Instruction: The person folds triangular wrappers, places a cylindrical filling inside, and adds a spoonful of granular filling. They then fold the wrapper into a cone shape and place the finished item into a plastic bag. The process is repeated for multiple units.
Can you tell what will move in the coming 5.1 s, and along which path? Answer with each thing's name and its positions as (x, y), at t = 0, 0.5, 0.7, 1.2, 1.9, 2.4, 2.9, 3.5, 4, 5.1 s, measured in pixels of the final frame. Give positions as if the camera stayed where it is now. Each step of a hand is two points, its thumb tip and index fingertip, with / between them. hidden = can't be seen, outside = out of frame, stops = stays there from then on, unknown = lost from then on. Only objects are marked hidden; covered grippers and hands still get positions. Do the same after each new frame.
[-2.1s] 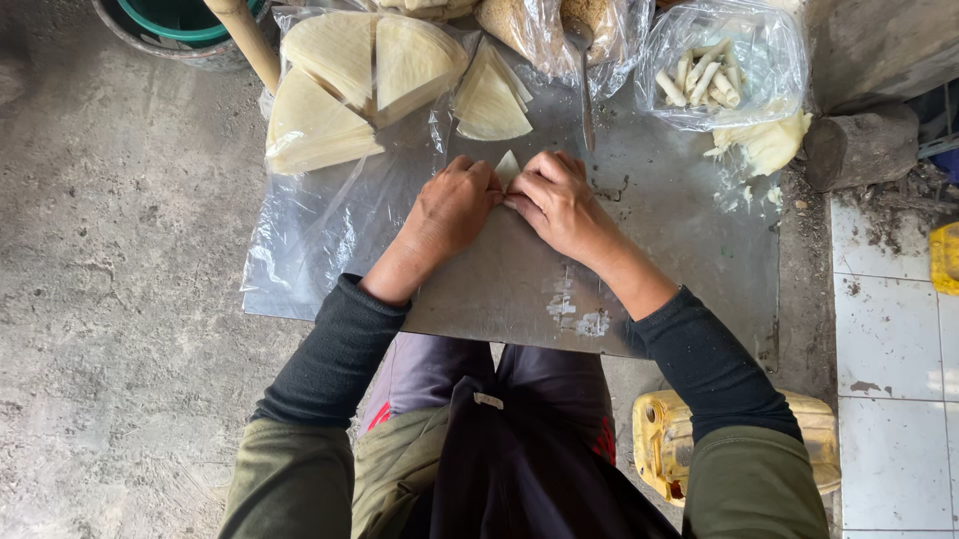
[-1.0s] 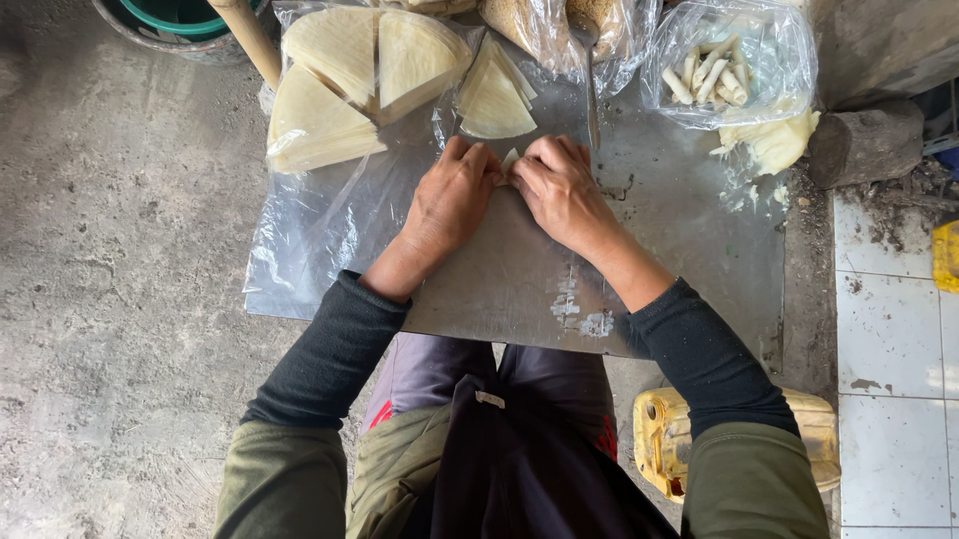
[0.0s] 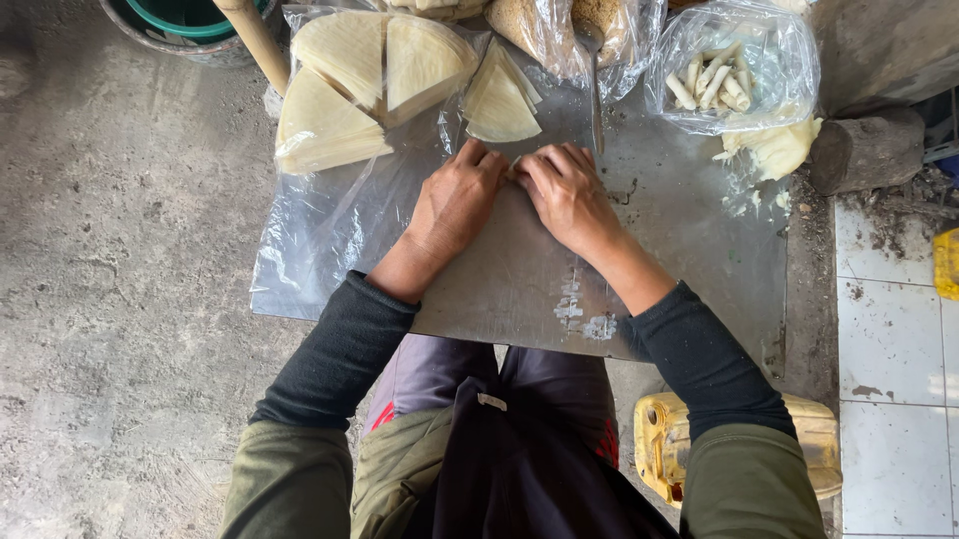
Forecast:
metal spoon: (595, 85) (595, 85) (595, 85) (595, 85) (595, 85) (595, 85) (591, 85) (609, 56) (632, 51) (576, 180)
triangular pastry wrapper: (511, 171) (512, 169) (512, 162) (577, 99) hidden hidden hidden hidden hidden hidden
triangular pastry wrapper: hidden hidden hidden hidden (497, 95) (522, 167) stops
left hand: (497, 176)/(499, 164) (473, 147)/(469, 136) (469, 135)/(460, 125) (469, 130)/(458, 123) (484, 125)/(472, 106) (501, 181)/(477, 175) (500, 181)/(485, 175) (494, 180)/(487, 168) (494, 178)/(485, 169) (485, 176)/(480, 165)
right hand: (524, 178)/(523, 169) (505, 198)/(516, 142) (504, 191)/(514, 128) (578, 111)/(587, 106) (514, 122)/(512, 109) (519, 196)/(527, 176) (599, 128)/(581, 113) (619, 67)/(617, 56) (644, 64)/(641, 52) (614, 203)/(601, 191)

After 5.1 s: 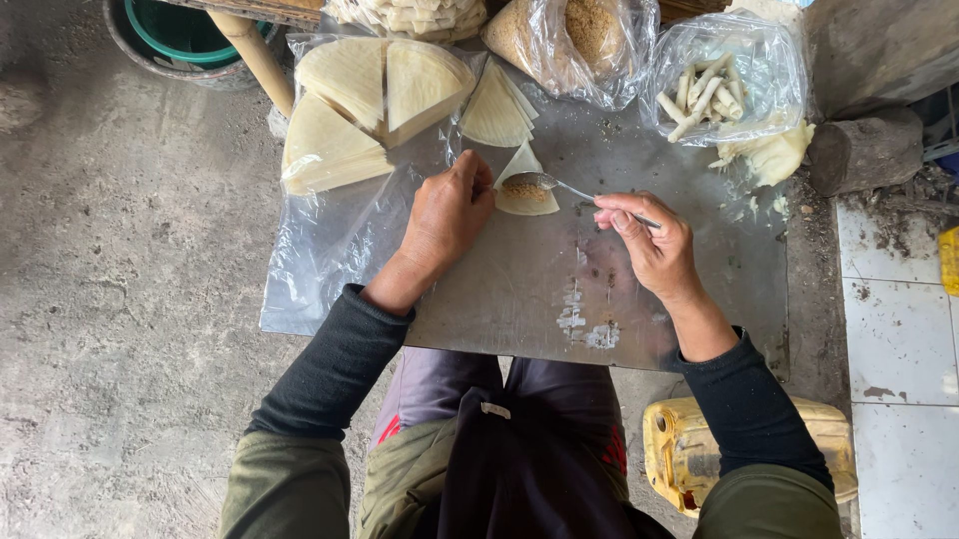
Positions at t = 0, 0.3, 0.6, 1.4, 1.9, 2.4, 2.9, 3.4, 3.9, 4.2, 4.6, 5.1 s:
metal spoon: (575, 192) (572, 188) (631, 92) (588, 103) stops
left hand: (486, 190)/(481, 178) (486, 191)/(481, 178) (489, 190)/(484, 177) (503, 196)/(503, 183) (502, 200)/(502, 188) (508, 202)/(510, 191) (516, 221)/(517, 194) (512, 218)/(515, 200) (512, 199)/(504, 181) (510, 204)/(505, 195) stops
right hand: (614, 212)/(601, 200) (615, 218)/(602, 205) (651, 132)/(647, 111) (557, 205)/(552, 198) (533, 201)/(529, 193) (528, 204)/(530, 192) (530, 215)/(526, 197) (530, 207)/(529, 199) (527, 199)/(530, 186) (523, 214)/(526, 207) (524, 216)/(530, 204) (524, 211)/(525, 199)

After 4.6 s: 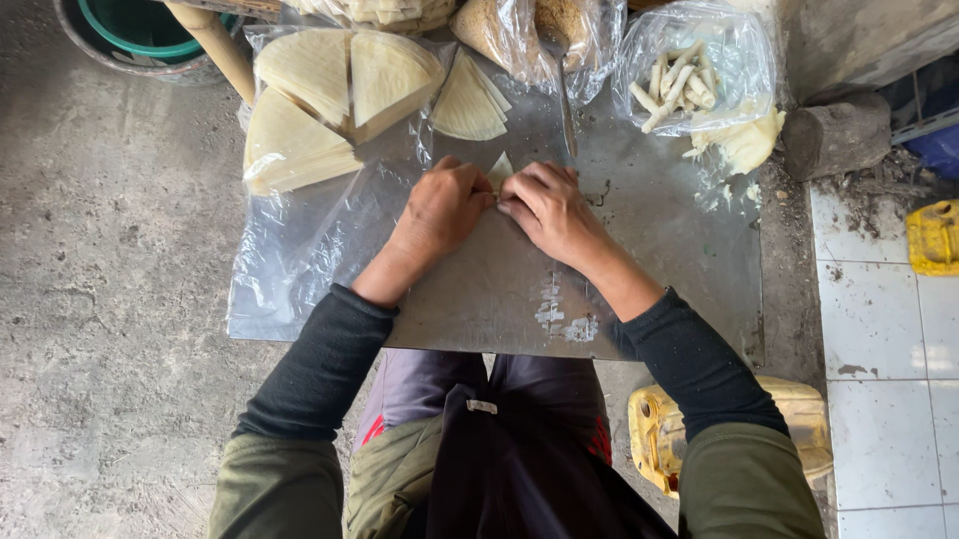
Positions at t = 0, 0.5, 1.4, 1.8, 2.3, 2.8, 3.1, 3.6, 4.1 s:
triangular pastry wrapper: (499, 181) (499, 183) (501, 180) (498, 181) (496, 190) (494, 167) (499, 153) (652, 87) hidden
left hand: (490, 195)/(483, 190) (491, 195)/(485, 188) (490, 190)/(486, 178) (488, 187)/(482, 176) (478, 194)/(482, 171) (438, 143)/(429, 121) (439, 124)/(422, 119) (447, 129)/(434, 125) (454, 135)/(436, 123)
right hand: (503, 210)/(509, 197) (503, 204)/(504, 192) (508, 190)/(508, 184) (509, 187)/(510, 178) (504, 222)/(508, 173) (493, 185)/(496, 139) (502, 161)/(509, 150) (643, 83)/(668, 57) (565, 138)/(547, 120)

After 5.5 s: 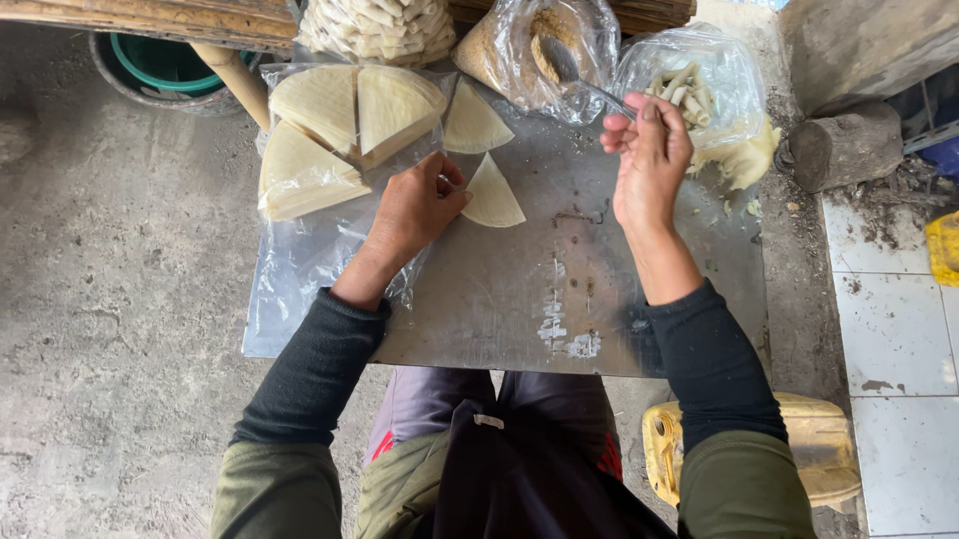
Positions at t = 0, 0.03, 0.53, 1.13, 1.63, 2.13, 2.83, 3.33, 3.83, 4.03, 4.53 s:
metal spoon: (596, 91) (593, 96) (557, 199) (546, 205) (600, 88) (563, 118) stops
left hand: (465, 195)/(454, 181) (465, 194)/(454, 180) (458, 194)/(454, 184) (463, 216)/(454, 204) (462, 209)/(456, 204) (465, 216)/(462, 211) (467, 204)/(467, 185) (473, 207)/(478, 197) (476, 203)/(479, 189) (482, 214)/(484, 202) (487, 214)/(488, 202)
right hand: (647, 108)/(629, 100) (648, 114)/(631, 105) (609, 202)/(591, 198) (597, 225)/(582, 217) (625, 120)/(620, 104) (532, 236)/(529, 211) (531, 227)/(540, 210) (534, 223)/(537, 216) (539, 203)/(528, 197) (542, 225)/(539, 205) (534, 220)/(530, 211)

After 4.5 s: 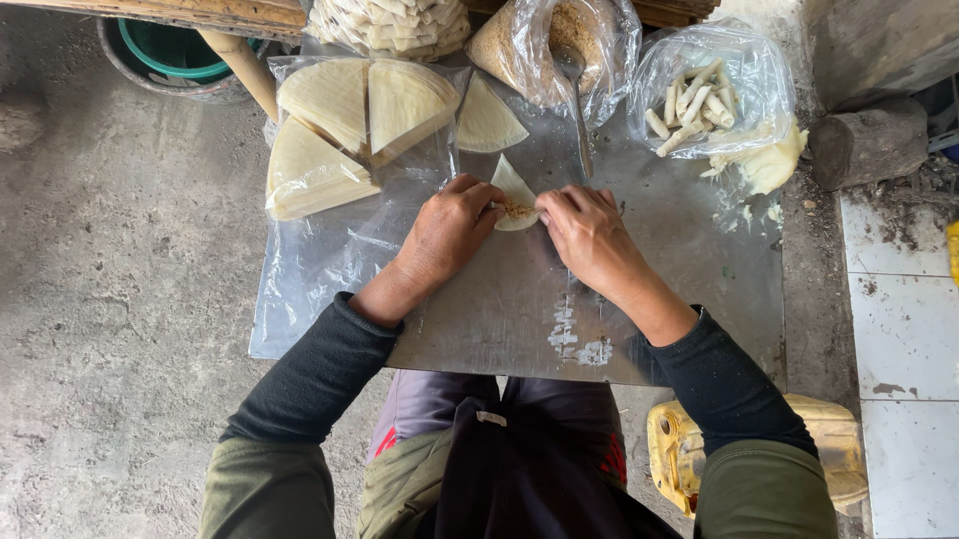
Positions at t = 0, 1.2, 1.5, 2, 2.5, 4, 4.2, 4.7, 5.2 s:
triangular pastry wrapper: (512, 201) (508, 194) (507, 193) (507, 201) (507, 199) (500, 187) (499, 185) (500, 188) (508, 200)
left hand: (498, 212)/(498, 199) (503, 220)/(504, 205) (504, 241)/(508, 207) (503, 225)/(501, 211) (502, 209)/(491, 195) (492, 194)/(484, 187) (492, 193)/(483, 186) (492, 195)/(486, 185) (497, 204)/(498, 198)
right hand: (545, 217)/(541, 209) (521, 234)/(516, 219) (523, 222)/(515, 210) (520, 220)/(520, 214) (517, 214)/(517, 204) (509, 197)/(506, 189) (510, 202)/(511, 189) (510, 198)/(514, 183) (512, 229)/(523, 196)

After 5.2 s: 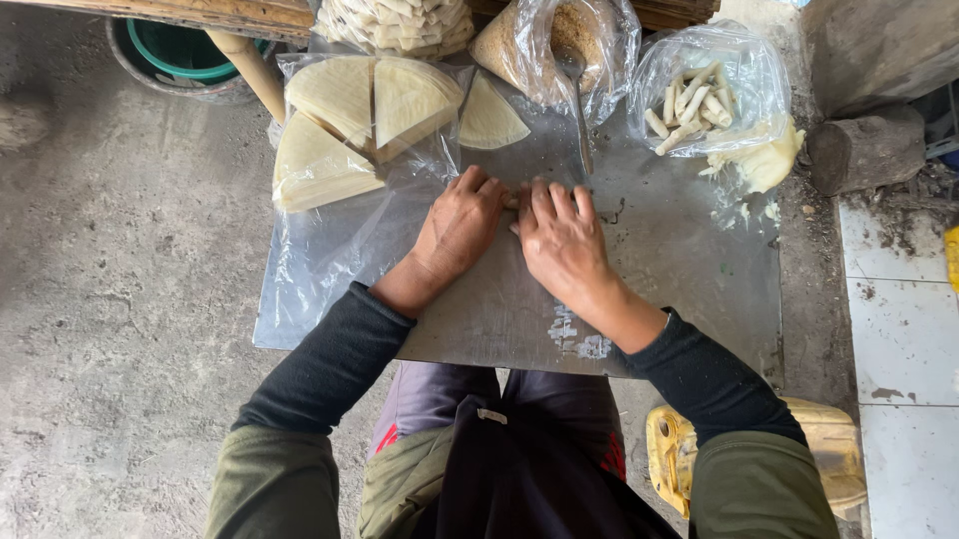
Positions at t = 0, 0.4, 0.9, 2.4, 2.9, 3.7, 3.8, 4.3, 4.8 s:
metal spoon: (580, 112) (580, 112) (580, 112) (570, 107) (588, 86) (621, 94) (619, 122) (577, 225) (607, 154)
triangular pastry wrapper: (509, 199) (519, 184) (699, 77) hidden hidden hidden hidden hidden hidden
left hand: (499, 203)/(499, 197) (497, 194)/(506, 176) (456, 156)/(459, 138) (488, 212)/(487, 196) (489, 224)/(485, 204) (489, 223)/(486, 205) (492, 222)/(488, 204) (489, 216)/(486, 197) (486, 216)/(484, 200)
right hand: (513, 228)/(524, 195) (517, 206)/(520, 160) (694, 93)/(713, 70) (590, 157)/(559, 141) (599, 105)/(599, 84) (668, 116)/(656, 102) (675, 139)/(661, 127) (630, 252)/(615, 236) (650, 194)/(639, 175)

